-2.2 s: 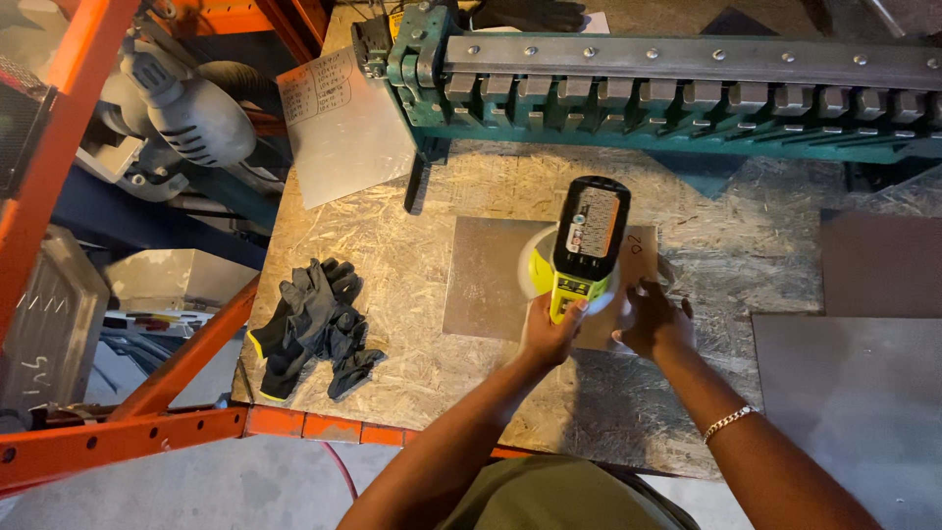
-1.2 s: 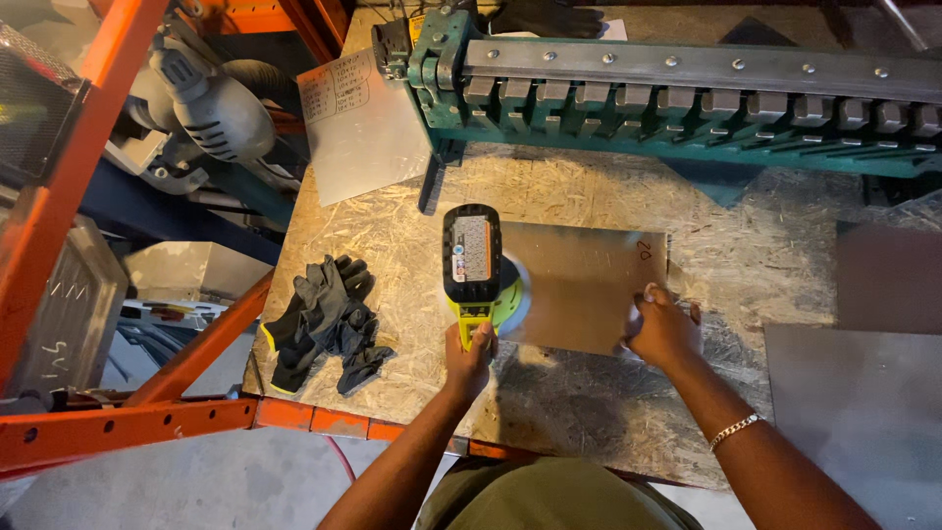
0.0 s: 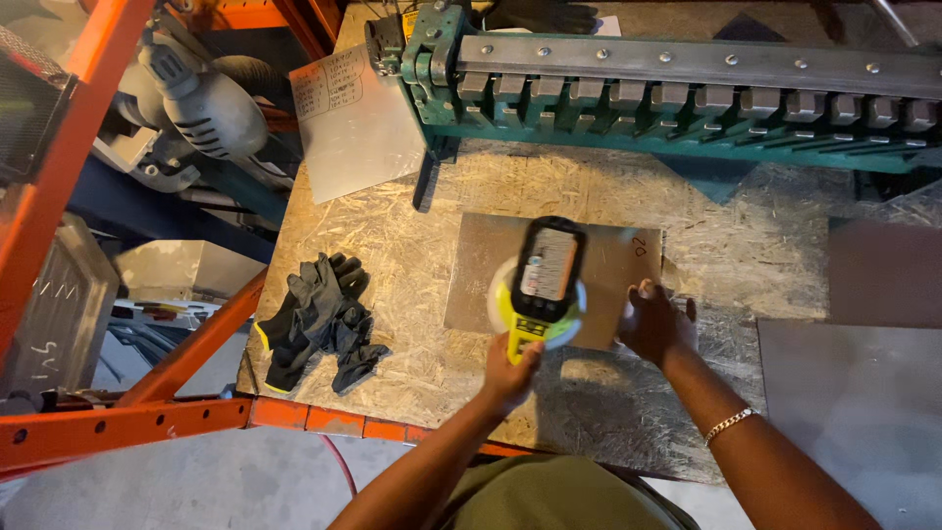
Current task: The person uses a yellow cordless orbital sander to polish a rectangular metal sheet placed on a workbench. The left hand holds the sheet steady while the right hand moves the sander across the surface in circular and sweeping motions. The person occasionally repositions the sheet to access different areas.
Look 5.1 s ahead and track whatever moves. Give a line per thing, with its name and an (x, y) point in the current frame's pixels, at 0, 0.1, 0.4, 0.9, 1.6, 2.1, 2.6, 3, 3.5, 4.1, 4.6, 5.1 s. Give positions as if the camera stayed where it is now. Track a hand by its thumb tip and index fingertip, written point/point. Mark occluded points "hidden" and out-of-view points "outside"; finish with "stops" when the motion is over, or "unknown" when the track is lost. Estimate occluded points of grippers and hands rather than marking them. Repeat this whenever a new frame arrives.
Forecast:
yellow cordless orbital sander: (540, 289) (526, 287) (464, 295) (480, 291) (565, 253) (511, 220) (452, 233) (467, 286) (543, 286) (583, 283) (604, 286) (637, 230)
left hand: (543, 340)/(537, 355) (529, 339)/(524, 353) (470, 344)/(471, 363) (490, 344)/(490, 362) (575, 299)/(567, 317) (520, 259)/(520, 277) (463, 268)/(468, 285) (469, 334)/(470, 349) (548, 340)/(544, 353) (482, 316)/(481, 291) (491, 344)/(483, 306) (493, 341)/(485, 307)
right hand: (618, 330)/(628, 286) (616, 327)/(629, 287) (619, 341)/(629, 289) (617, 340)/(626, 293) (615, 335)/(627, 287) (615, 324)/(623, 295) (613, 337)/(627, 288) (614, 338)/(626, 290) (622, 317)/(629, 283) (605, 326)/(601, 347) (617, 326)/(605, 350) (648, 258)/(638, 283)

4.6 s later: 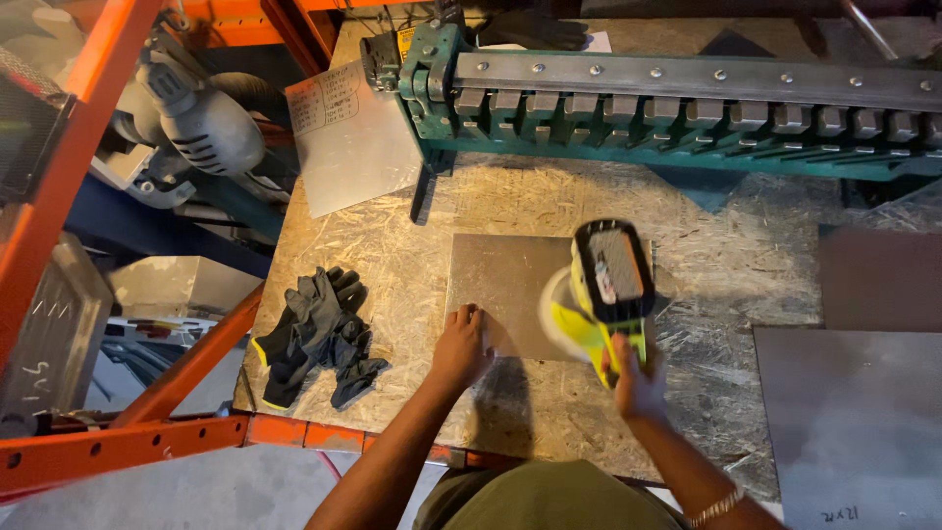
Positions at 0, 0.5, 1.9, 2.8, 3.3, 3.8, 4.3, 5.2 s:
yellow cordless orbital sander: (603, 294) (634, 239) (634, 254) (626, 297) (635, 238) (596, 282) (622, 331) (573, 246)
right hand: (617, 334)/(606, 358) (645, 266)/(636, 291) (648, 280)/(637, 309) (637, 340)/(628, 360) (643, 264)/(634, 287) (619, 323)/(621, 321) (650, 382)/(639, 403) (590, 271)/(598, 289)

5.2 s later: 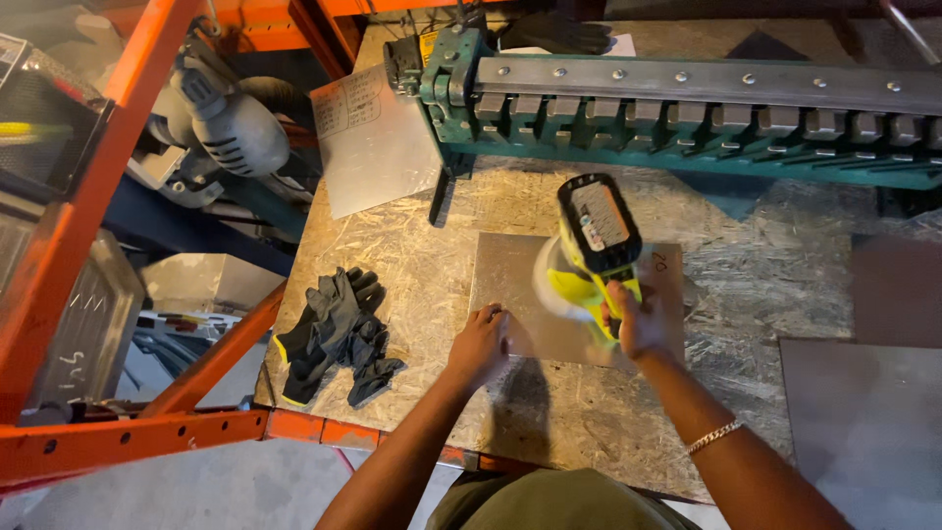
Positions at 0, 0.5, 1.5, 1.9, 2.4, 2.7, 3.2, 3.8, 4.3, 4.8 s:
yellow cordless orbital sander: (590, 252) (606, 327) (595, 244) (563, 278) (592, 332) (647, 332) (652, 264) (561, 242) (505, 231) (590, 243)
left hand: (505, 348)/(508, 317) (485, 346)/(496, 299) (486, 355)/(495, 294) (488, 350)/(484, 282) (498, 336)/(484, 283) (489, 346)/(493, 288) (490, 348)/(498, 290) (491, 353)/(503, 309) (498, 355)/(507, 320) (498, 358)/(507, 322)
right hand: (607, 278)/(615, 296) (646, 381)/(642, 398) (610, 267)/(620, 280) (584, 307)/(590, 321) (633, 380)/(625, 398) (681, 383)/(674, 405) (671, 294)/(676, 308) (575, 268)/(581, 288) (518, 250)/(526, 286) (610, 274)/(621, 284)

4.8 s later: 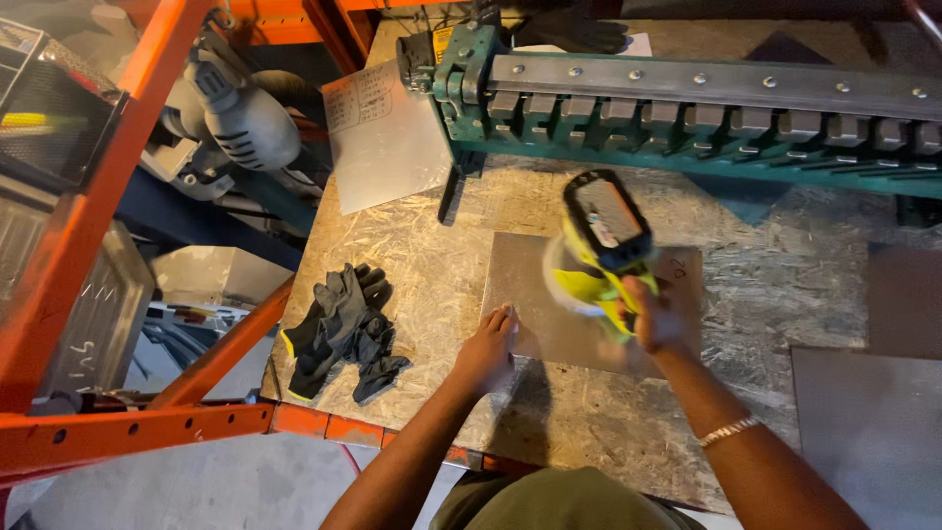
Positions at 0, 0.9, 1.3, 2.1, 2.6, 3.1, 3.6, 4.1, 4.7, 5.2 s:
yellow cordless orbital sander: (601, 244) (685, 274) (589, 253) (544, 259) (656, 267) (696, 293) (626, 283) (543, 263) (530, 275) (642, 287)
left hand: (505, 359)/(514, 323) (515, 358)/(516, 328) (524, 367)/(520, 329) (537, 386)/(520, 352) (531, 391)/(519, 356) (532, 395)/(518, 356) (535, 398)/(521, 361) (540, 399)/(521, 353) (537, 401)/(517, 359) (533, 390)/(517, 365)
right hand: (620, 276)/(630, 287) (705, 306)/(692, 332) (607, 286)/(617, 301) (568, 283)/(582, 292) (685, 302)/(689, 315) (724, 331)/(712, 351) (651, 321)/(664, 332) (555, 290)/(558, 309) (553, 303)/(557, 328) (672, 328)/(682, 334)

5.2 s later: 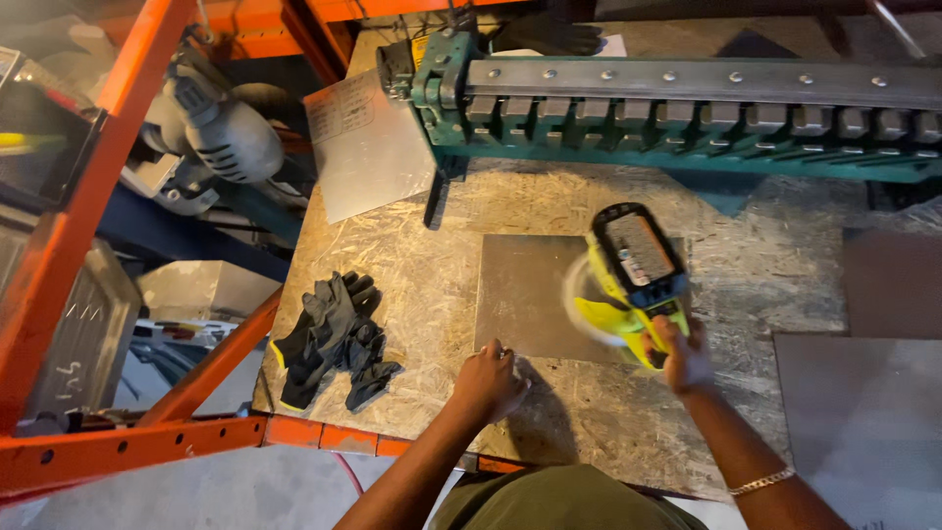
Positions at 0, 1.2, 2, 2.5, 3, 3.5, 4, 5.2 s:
yellow cordless orbital sander: (627, 280) (597, 294) (505, 273) (584, 269) (685, 246) (705, 303) (619, 308) (493, 302)
left hand: (524, 385)/(507, 362) (536, 402)/(510, 354) (533, 405)/(512, 356) (532, 399)/(511, 359) (531, 396)/(510, 364) (540, 389)/(512, 365) (526, 398)/(514, 357) (529, 335)/(528, 329)
right hand: (658, 317)/(668, 324) (622, 335)/(631, 340) (528, 297)/(534, 321) (616, 301)/(635, 308) (712, 272)/(708, 293) (742, 348)/(722, 377) (652, 343)/(647, 352) (546, 326)/(528, 348)

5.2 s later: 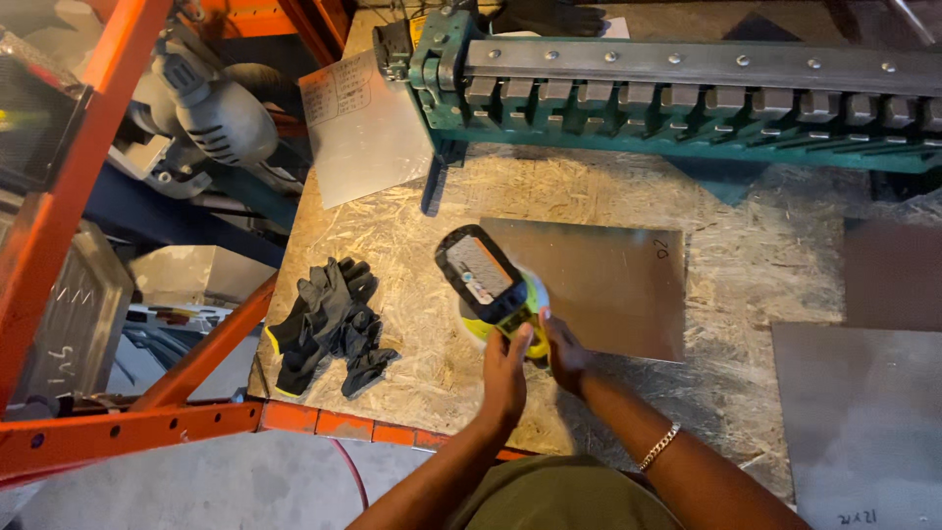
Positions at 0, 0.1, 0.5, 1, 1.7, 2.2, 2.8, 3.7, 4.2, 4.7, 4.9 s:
yellow cordless orbital sander: (490, 291) (484, 288) (471, 297) (497, 256) (524, 237) (516, 306) (497, 272) (585, 231) (542, 227) (484, 235) (503, 236)
left hand: (526, 325)/(525, 319) (530, 325)/(517, 317) (490, 342)/(494, 342) (511, 298)/(516, 311) (534, 277)/(536, 289) (521, 363)/(522, 377) (508, 316)/(514, 331) (589, 271)/(586, 281) (547, 269)/(547, 279) (490, 273)/(492, 286) (510, 274)/(510, 282)
right hand: (543, 317)/(525, 339) (543, 306)/(525, 331) (617, 345)/(632, 302) (620, 340)/(630, 294) (621, 341)/(634, 295) (616, 339)/(634, 307) (617, 342)/(629, 296) (613, 341)/(647, 296) stops

